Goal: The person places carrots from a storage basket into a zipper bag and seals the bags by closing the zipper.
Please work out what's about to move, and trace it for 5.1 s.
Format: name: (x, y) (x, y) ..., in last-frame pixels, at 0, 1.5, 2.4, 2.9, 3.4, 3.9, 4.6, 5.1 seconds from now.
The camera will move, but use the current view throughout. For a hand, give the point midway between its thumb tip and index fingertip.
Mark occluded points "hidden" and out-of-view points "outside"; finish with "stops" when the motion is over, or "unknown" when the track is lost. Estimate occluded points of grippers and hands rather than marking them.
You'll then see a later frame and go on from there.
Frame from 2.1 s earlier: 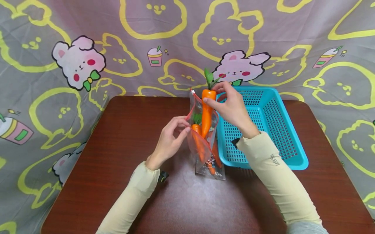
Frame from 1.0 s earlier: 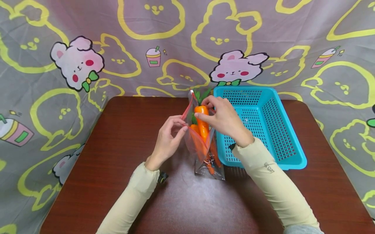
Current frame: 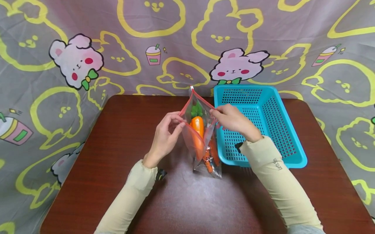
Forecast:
clear zipper bag with red seal: (202, 135) (193, 141) (176, 133) (186, 139) (178, 132) stops
orange toy carrot with green leaves: (198, 130) (204, 152) (178, 151) (189, 151) (186, 149) stops
left hand: (183, 123) (176, 118) (166, 111) (148, 106) (138, 108) (133, 109) (139, 109) (137, 111)
right hand: (210, 115) (181, 122) (171, 119) (185, 124) (191, 110) (197, 108) (200, 106) (197, 105)

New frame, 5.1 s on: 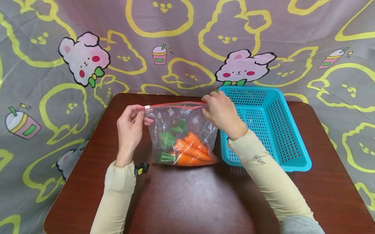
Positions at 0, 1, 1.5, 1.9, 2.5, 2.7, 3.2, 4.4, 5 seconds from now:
clear zipper bag with red seal: (182, 135) (185, 136) (187, 138) (187, 140) (186, 142) (186, 141) (186, 141) (188, 136) (188, 134)
left hand: (143, 110) (149, 110) (152, 110) (153, 111) (153, 113) (153, 113) (154, 113) (151, 112) (147, 112)
right hand: (203, 105) (177, 107) (161, 112) (154, 112) (154, 113) (154, 113) (158, 112) (177, 104) (192, 101)

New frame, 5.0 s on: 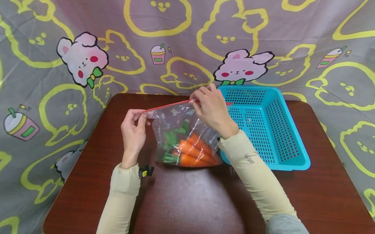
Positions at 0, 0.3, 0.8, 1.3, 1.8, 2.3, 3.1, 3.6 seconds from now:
clear zipper bag with red seal: (186, 134) (186, 134) (185, 133) (184, 133) (182, 132) (183, 130) (160, 133) (165, 127)
orange toy carrot with green leaves: (193, 151) (193, 151) (192, 150) (192, 150) (190, 150) (190, 149) (166, 150) (174, 144)
left hand: (145, 112) (143, 112) (142, 112) (140, 110) (136, 109) (157, 136) (134, 134) (137, 126)
right hand: (191, 101) (197, 100) (204, 100) (213, 99) (217, 100) (218, 97) (192, 128) (194, 136)

